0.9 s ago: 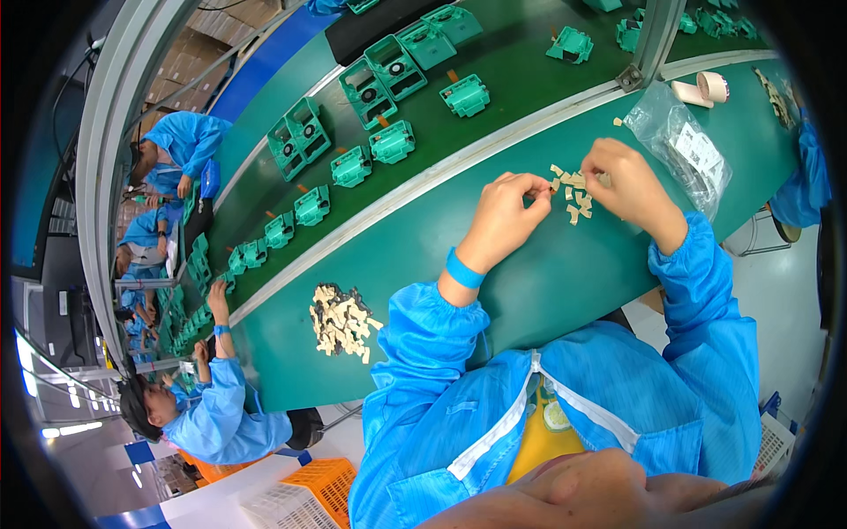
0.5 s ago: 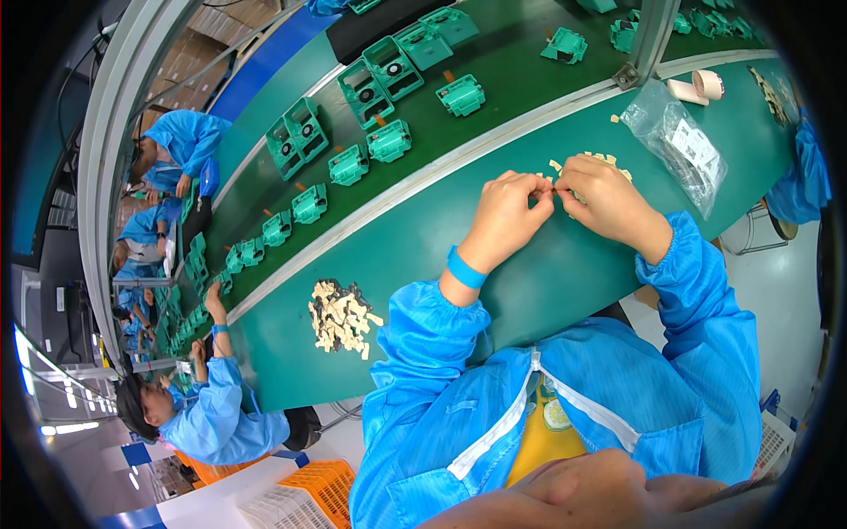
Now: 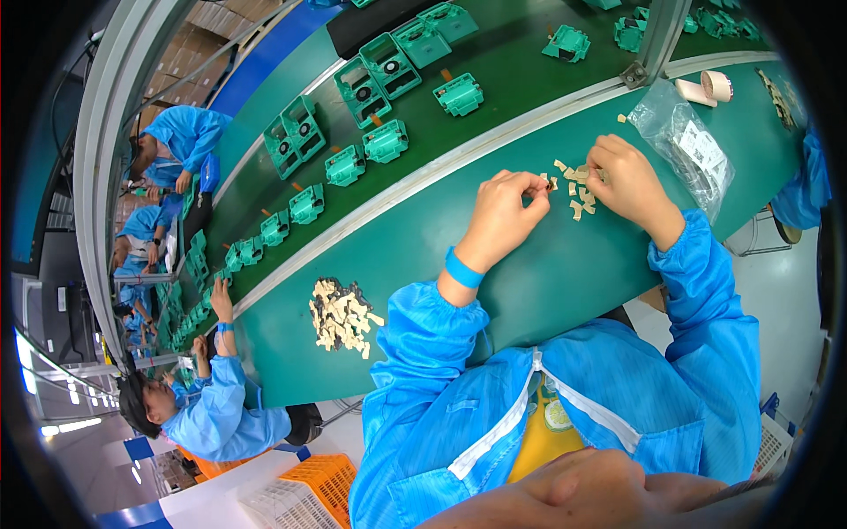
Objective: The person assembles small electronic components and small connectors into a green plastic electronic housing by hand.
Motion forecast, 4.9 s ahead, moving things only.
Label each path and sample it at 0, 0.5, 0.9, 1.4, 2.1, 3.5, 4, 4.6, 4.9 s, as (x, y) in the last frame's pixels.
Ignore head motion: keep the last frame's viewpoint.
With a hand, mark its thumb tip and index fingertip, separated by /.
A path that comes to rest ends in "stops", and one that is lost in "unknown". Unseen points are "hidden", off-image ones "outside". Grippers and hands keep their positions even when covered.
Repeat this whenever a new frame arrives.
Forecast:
small black flex connector: (548, 186) (533, 200) (521, 212) hidden hidden (557, 151) (531, 197) (543, 241) (554, 224)
green plastic housing: (630, 33) (630, 33) (630, 33) (630, 33) (645, 21) (523, 223) (505, 238) (513, 255) (526, 288)
green plastic housing: (568, 44) (568, 44) (568, 44) (565, 44) (547, 60) stops
left hand: (544, 196)/(542, 190) (518, 209)/(521, 201) (506, 230)/(510, 218) (505, 263)/(505, 255) (502, 256)/(502, 251) (536, 254)/(493, 204) (509, 247)/(491, 217) (530, 267)/(512, 233) (494, 291)/(470, 264)
right hand: (594, 174)/(600, 171) (593, 166)/(596, 164) (510, 195)/(526, 212) (562, 59)/(569, 10) (628, 38)/(610, 3) (564, 196)/(558, 155) (551, 226)/(539, 198) (550, 237)/(552, 233) (560, 223)/(560, 223)

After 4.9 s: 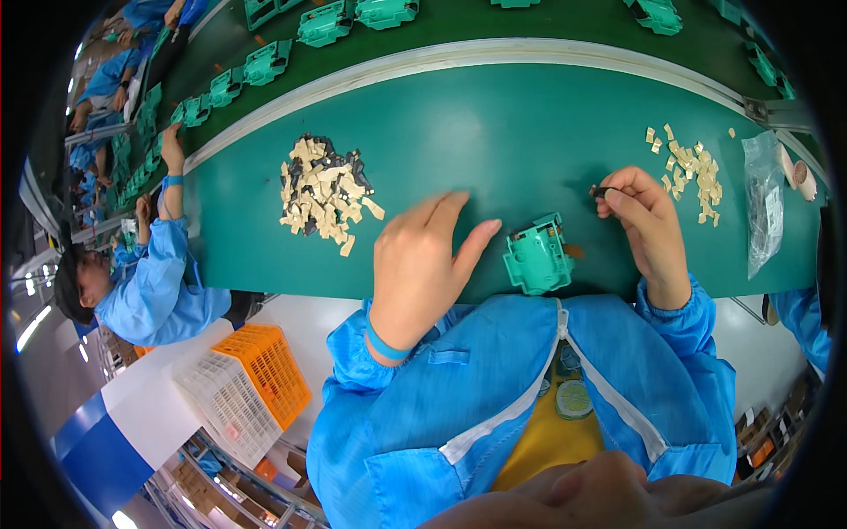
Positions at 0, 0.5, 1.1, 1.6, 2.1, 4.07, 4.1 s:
small black flex connector: (598, 192) (591, 226) (581, 241) (576, 241) (576, 238) stops
green plastic housing: (539, 255) (547, 221) stops
left hand: (496, 239)/(478, 195) (548, 246)/(551, 199) stops
right hand: (606, 195)/(605, 193) (596, 231)/(600, 225) (579, 245)/(589, 240) (576, 248)/(583, 240) (575, 245)/(581, 238) stops

